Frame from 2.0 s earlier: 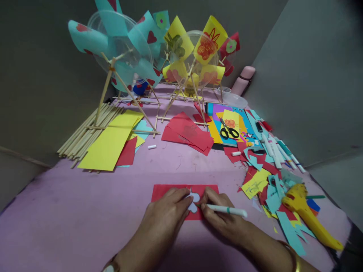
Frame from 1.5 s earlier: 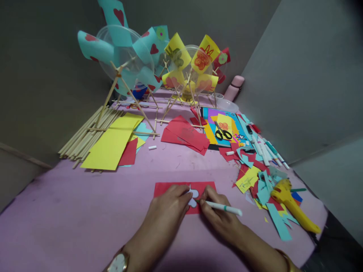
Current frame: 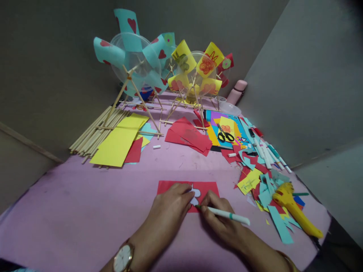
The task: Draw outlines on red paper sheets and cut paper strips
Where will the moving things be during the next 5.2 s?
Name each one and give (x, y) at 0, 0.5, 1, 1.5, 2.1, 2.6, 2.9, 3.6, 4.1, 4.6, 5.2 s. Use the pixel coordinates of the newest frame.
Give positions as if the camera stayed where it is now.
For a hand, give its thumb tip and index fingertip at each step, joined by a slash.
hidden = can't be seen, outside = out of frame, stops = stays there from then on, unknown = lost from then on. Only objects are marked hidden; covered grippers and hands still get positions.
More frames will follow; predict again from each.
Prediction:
white marker with green band: (226, 215) (220, 214) (222, 213) (225, 209) (226, 206) (225, 203) (222, 201) (230, 197) (224, 201) (223, 200) (226, 197)
right hand: (203, 207)/(205, 213) (200, 206)/(201, 212) (202, 207)/(202, 214) (205, 206)/(207, 213) (206, 201)/(208, 208) (204, 197)/(206, 204) (202, 196)/(205, 203) (208, 193)/(210, 200) (202, 195)/(204, 202) (204, 196)/(206, 203) (207, 193)/(209, 200)

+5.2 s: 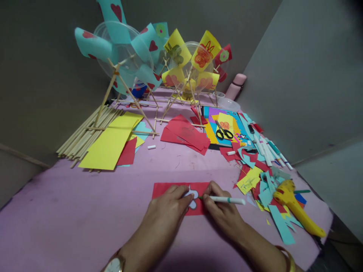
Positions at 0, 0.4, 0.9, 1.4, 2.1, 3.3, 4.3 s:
white marker with green band: (225, 199) (225, 198) (223, 196) (220, 194) (215, 193) (213, 186) (220, 198)
right hand: (205, 195)/(207, 202) (205, 193)/(208, 200) (204, 191)/(206, 198) (201, 189)/(203, 195) (196, 189)/(198, 195) (195, 183)/(197, 190) (198, 188)/(196, 193)

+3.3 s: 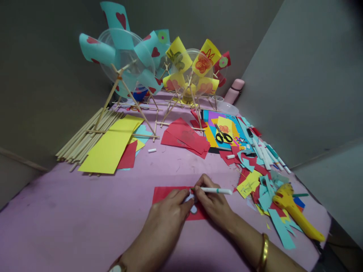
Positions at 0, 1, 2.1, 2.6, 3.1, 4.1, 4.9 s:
white marker with green band: (214, 190) (221, 202) (214, 194) (214, 194) (213, 195) (213, 192) (218, 194)

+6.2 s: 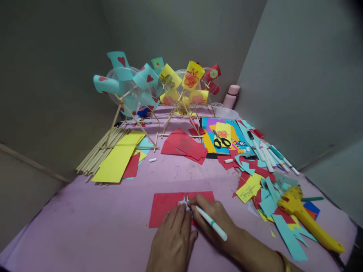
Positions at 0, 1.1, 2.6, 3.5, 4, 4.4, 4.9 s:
white marker with green band: (209, 221) (210, 200) (206, 199) (205, 196) (207, 195) (208, 194) (206, 199)
right hand: (193, 207)/(189, 211) (190, 191)/(188, 195) (190, 199)/(191, 208) (189, 197)/(191, 202) (189, 195)/(191, 201) (190, 192)/(192, 200) (188, 196)/(190, 199)

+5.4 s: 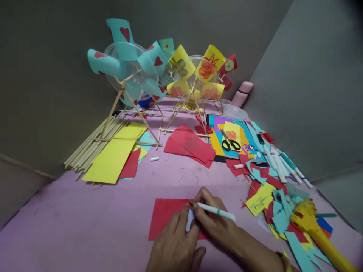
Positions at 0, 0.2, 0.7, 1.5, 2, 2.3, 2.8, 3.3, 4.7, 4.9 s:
white marker with green band: (214, 210) (214, 211) (215, 212) (219, 214) (215, 213) (214, 212) (216, 214) (217, 215) (225, 238) (223, 235)
right hand: (194, 205)/(196, 210) (196, 207)/(194, 212) (196, 208)/(195, 214) (199, 209)/(199, 216) (194, 205)/(196, 211) (195, 206)/(195, 212) (198, 211)/(197, 217) (199, 214)/(200, 220) (200, 221)/(191, 223) (198, 218)/(191, 221)

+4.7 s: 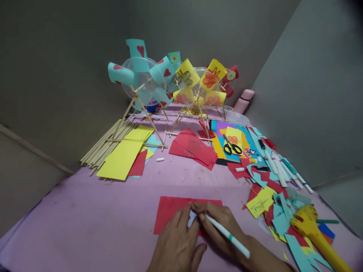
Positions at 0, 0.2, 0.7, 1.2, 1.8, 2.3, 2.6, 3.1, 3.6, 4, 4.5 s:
white marker with green band: (225, 233) (223, 230) (224, 217) (217, 204) (215, 206) (215, 204) (215, 204) (214, 203) (218, 204) (214, 207) (213, 208)
right hand: (202, 217)/(194, 218) (200, 214)/(194, 217) (201, 204)/(198, 210) (198, 204)/(199, 210) (198, 206)/(196, 215) (197, 203)/(197, 209) (196, 202)/(197, 208) (196, 200)/(196, 209) (198, 201)/(199, 209) (195, 205)/(195, 214) (193, 206)/(193, 215)

